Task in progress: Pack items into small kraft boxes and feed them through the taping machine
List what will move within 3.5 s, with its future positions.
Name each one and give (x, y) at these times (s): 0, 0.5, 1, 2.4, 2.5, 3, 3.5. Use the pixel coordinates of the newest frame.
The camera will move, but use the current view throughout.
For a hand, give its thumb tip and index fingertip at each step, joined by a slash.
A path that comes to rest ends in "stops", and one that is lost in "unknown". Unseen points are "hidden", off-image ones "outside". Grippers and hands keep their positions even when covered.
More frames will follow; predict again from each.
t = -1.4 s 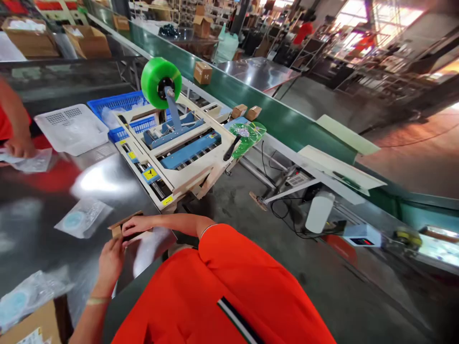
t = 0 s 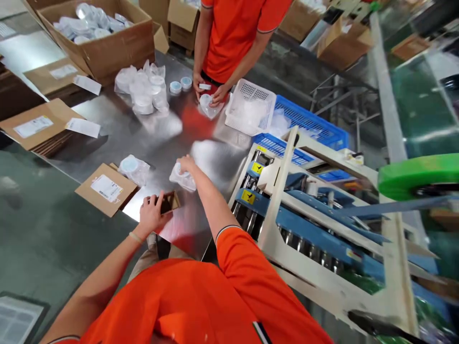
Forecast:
small kraft box with white label: (169, 202) (181, 216) (180, 212) (183, 216) (184, 215) (233, 180) hidden
round white item in plastic bag: (183, 175) (190, 202) (186, 208) (186, 205) hidden hidden hidden
left hand: (168, 212)/(162, 192) (189, 213)/(187, 196) (186, 215)/(186, 209) (180, 203)/(184, 197) (181, 204)/(185, 194) (216, 188)/(214, 171) unknown
right hand: (179, 168)/(179, 162) (191, 215)/(185, 211) (189, 207)/(189, 208) (192, 209)/(194, 194) (192, 212)/(190, 199) (209, 206)/(215, 201) (214, 208)/(216, 205)

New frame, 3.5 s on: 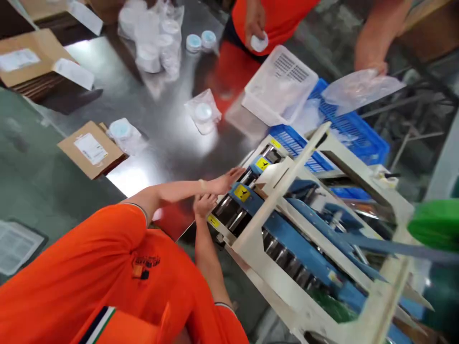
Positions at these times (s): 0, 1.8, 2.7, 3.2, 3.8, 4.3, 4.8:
small kraft box with white label: (90, 149) (160, 199) (155, 195) (132, 179) (116, 181) stops
round white item in plastic bag: (125, 134) (125, 134) (125, 134) (125, 134) (131, 138) (157, 148) (156, 159)
right hand: (201, 195)/(205, 192) (166, 199)/(162, 198) (165, 185)/(169, 178) (152, 181)/(162, 169) (127, 142)/(124, 127) (162, 161)/(161, 154) (140, 177)/(146, 178)

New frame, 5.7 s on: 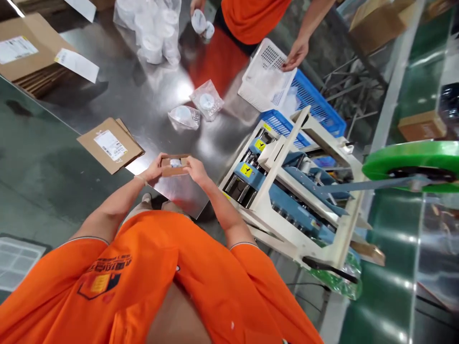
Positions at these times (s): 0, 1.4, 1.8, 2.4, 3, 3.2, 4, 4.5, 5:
small kraft box with white label: (175, 165) hidden hidden hidden (384, 261) (384, 261) (384, 261) hidden hidden
small kraft box with white label: (110, 145) (110, 145) (112, 146) (184, 173) (192, 172) (193, 172) (192, 165) (172, 157) (179, 160)
right hand: (181, 167)/(182, 163) (208, 172)/(207, 168) (138, 147)/(136, 142) (193, 170)/(192, 172) (186, 179)/(182, 176) (195, 168)/(187, 171) (187, 181)/(193, 162) (181, 142)/(178, 142) (190, 109)/(185, 117)

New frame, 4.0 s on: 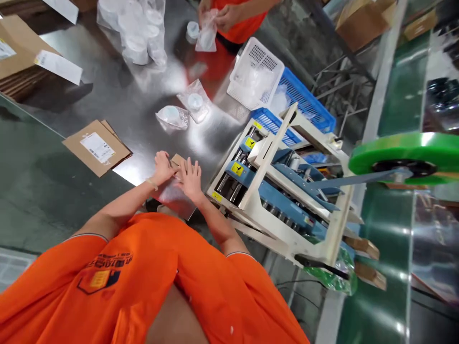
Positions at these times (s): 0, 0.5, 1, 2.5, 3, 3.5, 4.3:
small kraft box with white label: (179, 166) (157, 155) (164, 156) (173, 176) (167, 174) stops
round white item in plastic bag: (171, 117) (171, 117) (174, 121) (197, 139) (168, 170) stops
left hand: (179, 167)/(169, 157) (155, 172)/(149, 152) (156, 174)/(160, 157) (169, 175)/(169, 157) (177, 172)/(165, 151) (171, 175)/(170, 172) (163, 169)/(161, 160)
right hand: (175, 182)/(181, 163) (168, 143)/(166, 143) (175, 110)/(172, 118) (204, 136)/(197, 129) (169, 173)/(165, 169) unknown

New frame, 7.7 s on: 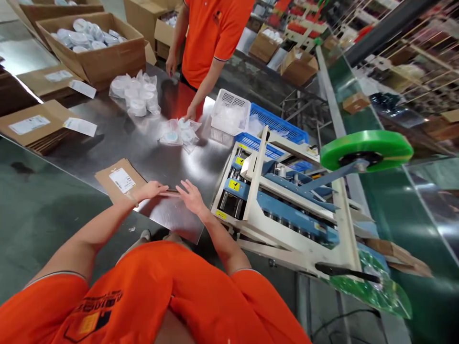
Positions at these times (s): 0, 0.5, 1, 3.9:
small kraft box with white label: (169, 193) (183, 194) (185, 190) (175, 190)
left hand: (168, 186)/(162, 197) (189, 174)/(186, 166) (186, 191)/(182, 188) (182, 199)/(180, 189)
right hand: (181, 195)/(175, 189) (184, 188)/(180, 192) (185, 186)/(186, 187) (177, 194)/(178, 196)

